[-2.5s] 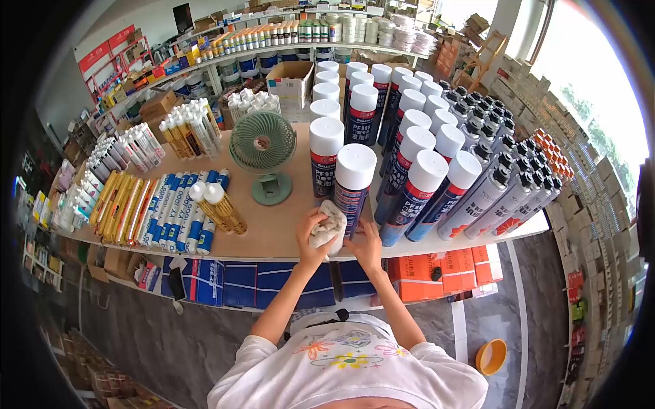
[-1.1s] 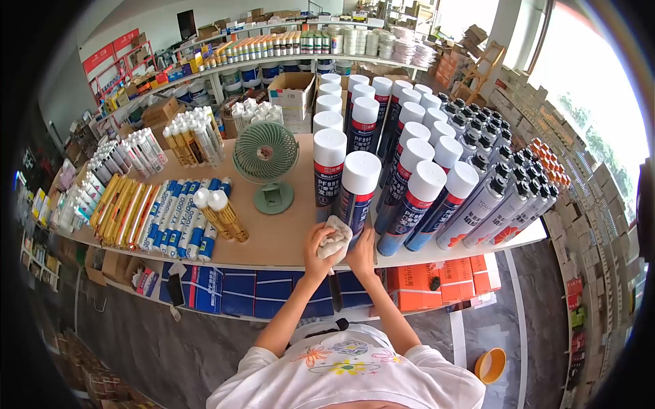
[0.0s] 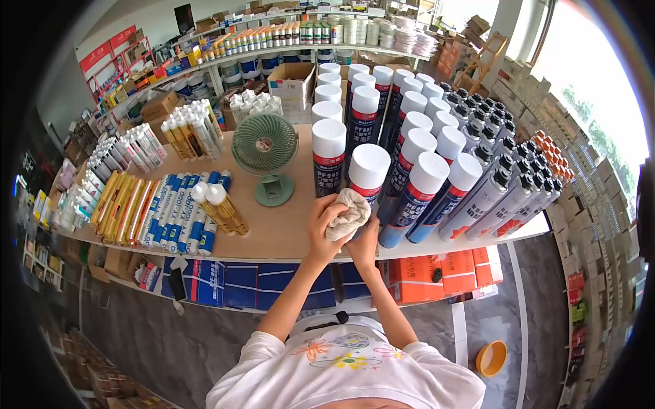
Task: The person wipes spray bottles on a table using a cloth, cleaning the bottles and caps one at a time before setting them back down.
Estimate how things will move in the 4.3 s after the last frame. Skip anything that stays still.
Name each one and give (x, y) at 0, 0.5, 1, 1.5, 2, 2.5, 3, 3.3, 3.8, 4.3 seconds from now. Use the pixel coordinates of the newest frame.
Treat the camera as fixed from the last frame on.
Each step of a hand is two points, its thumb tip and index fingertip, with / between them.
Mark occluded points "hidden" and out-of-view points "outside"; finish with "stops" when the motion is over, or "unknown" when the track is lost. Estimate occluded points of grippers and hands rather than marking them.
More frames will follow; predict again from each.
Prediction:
off-white cloth: (349, 214) (346, 225) (345, 226) (348, 222) (354, 216) (357, 207) (361, 232) (363, 210) (333, 227) (323, 234)
left hand: (353, 225)/(346, 208) (348, 237)/(342, 220) (352, 236)/(343, 220) (355, 230)/(346, 214) (358, 225)/(351, 208) (361, 217)/(356, 199) (362, 240)/(363, 226) (367, 220)/(362, 205) (340, 237)/(332, 223) (330, 241)/(320, 229)
right hand: (344, 230)/(367, 211) (344, 239)/(365, 209) (347, 231)/(365, 204) (345, 229)/(368, 205) (346, 230)/(370, 208) (345, 232)/(362, 205) (351, 229)/(363, 212) (347, 232)/(365, 210) (346, 228)/(366, 208) (349, 213)/(370, 193)

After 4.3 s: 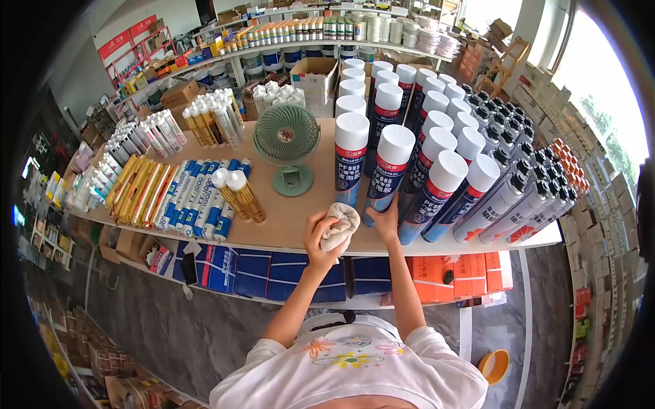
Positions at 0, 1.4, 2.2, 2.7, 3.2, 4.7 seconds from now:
off-white cloth: (340, 226) (328, 222) (324, 244) (324, 234) stops
blue spray can with white cap: (387, 175) (384, 147) (388, 137) stops
left hand: (347, 233)/(338, 220) (329, 231)/(324, 218) (356, 243)/(364, 229) (424, 86)/(428, 84) (405, 72)/(404, 57) (409, 97)/(407, 70)
right hand: (366, 208)/(389, 189) (371, 195)/(395, 180) (364, 235)/(364, 224) (458, 133)/(455, 124) (429, 96)/(429, 87) (428, 109)/(426, 96)

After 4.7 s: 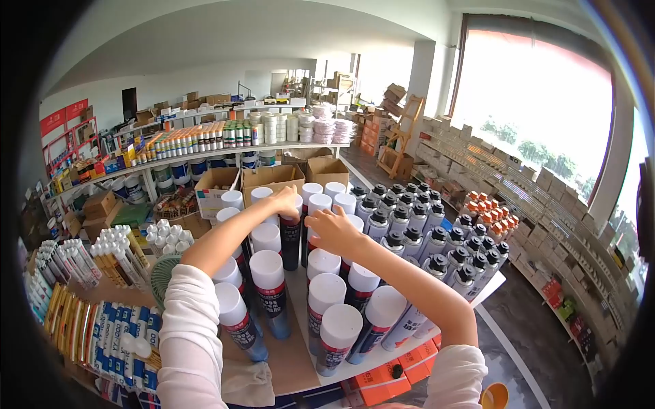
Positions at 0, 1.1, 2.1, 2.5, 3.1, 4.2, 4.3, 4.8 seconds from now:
off-white cloth: (248, 384) (248, 384) (248, 384) (248, 384) (250, 384) (249, 400) (254, 404) outside
blue spray can with white cap: (291, 230) (208, 226) (279, 382) (279, 377) (289, 354) (284, 362) stops
left hand: (296, 222)/(290, 189) (225, 122)/(221, 39) (279, 382)/(286, 337) (285, 376)/(267, 327) (249, 387)/(241, 370) (218, 396)/(228, 393) (219, 399)/(232, 395) outside/(250, 400)
right hand: (313, 240)/(309, 225) (271, 239)/(304, 172) (289, 384)/(307, 363) (288, 380)/(307, 358) (290, 383)/(308, 361) (275, 402)/(281, 383) (274, 400)/(269, 389) (272, 399)/(261, 395)

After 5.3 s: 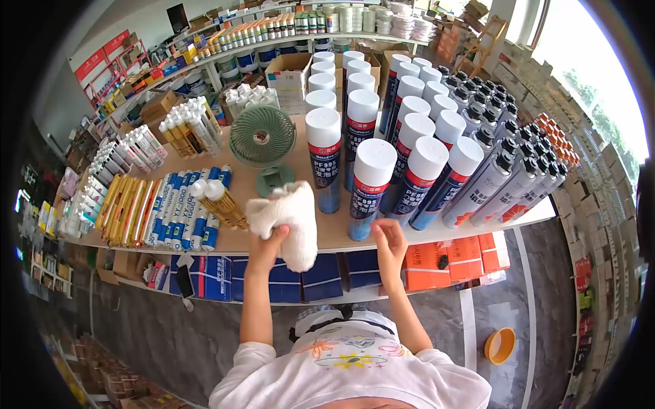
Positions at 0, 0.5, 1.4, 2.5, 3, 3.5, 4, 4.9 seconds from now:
off-white cloth: (290, 220) (397, 159) (383, 108) (372, 150) (391, 139) (361, 138) (343, 174) (363, 165)
left hand: (288, 228)/(280, 201) (374, 159)/(400, 144) (364, 112)/(384, 94) (350, 158)/(365, 141) (382, 140)/(398, 122) (374, 131)/(368, 124) (350, 157)/(351, 152) (359, 184)/(364, 162)
right hand: (373, 228)/(373, 224) (347, 183)/(381, 160) (349, 186)/(382, 169) (346, 186)/(377, 167) (349, 185)/(378, 169) (345, 195)/(367, 167) (354, 206)/(370, 170) (345, 194)/(379, 164)

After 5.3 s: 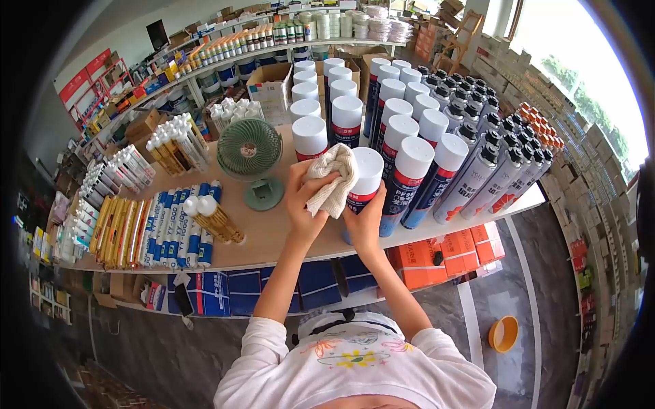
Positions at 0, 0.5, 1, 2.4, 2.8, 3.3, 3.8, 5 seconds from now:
off-white cloth: (333, 178) (328, 187) (344, 180) (343, 212) (316, 209) (349, 192) (368, 198) (323, 195)
blue spray can with white cap: (360, 196) (362, 194) (369, 197) (358, 191) (359, 196) (358, 195) (349, 182) (355, 201)
left hand: (336, 189)/(336, 172) (333, 194)/(331, 178) (349, 193)/(349, 174) (347, 223)/(347, 209) (317, 225)/(319, 203) (352, 202)/(351, 187) (361, 214)/(373, 198) (325, 178)/(324, 171)
right hand: (339, 203)/(375, 175) (352, 211)/(385, 175) (359, 210)/(385, 178) (335, 219)/(368, 196) (345, 219)/(359, 188) (336, 212)/(367, 196) (327, 216)/(354, 201) (335, 220)/(366, 199)

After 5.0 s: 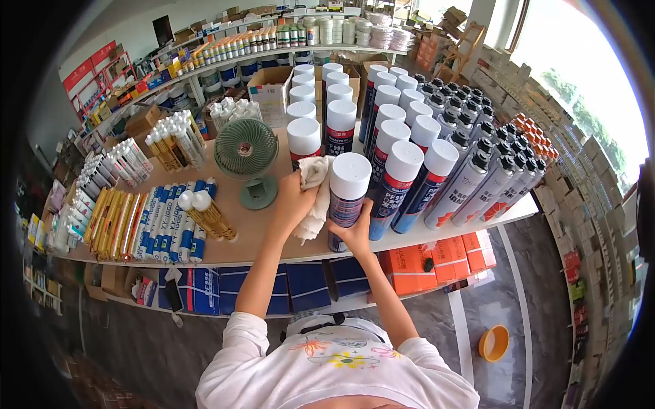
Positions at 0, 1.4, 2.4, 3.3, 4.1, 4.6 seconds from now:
off-white cloth: (314, 194) (307, 200) (369, 178) (310, 177) (313, 196) (322, 210)
left hand: (317, 178)/(316, 171) (306, 186)/(305, 183) (376, 192)/(371, 174) (310, 175)/(302, 158) (317, 210)/(318, 193) (326, 222)/(330, 208)
right hand: (326, 220)/(357, 202) (324, 223)/(350, 198) (324, 233)/(343, 193) (325, 229)/(345, 201) (322, 225)/(345, 203) (322, 218)/(347, 199)

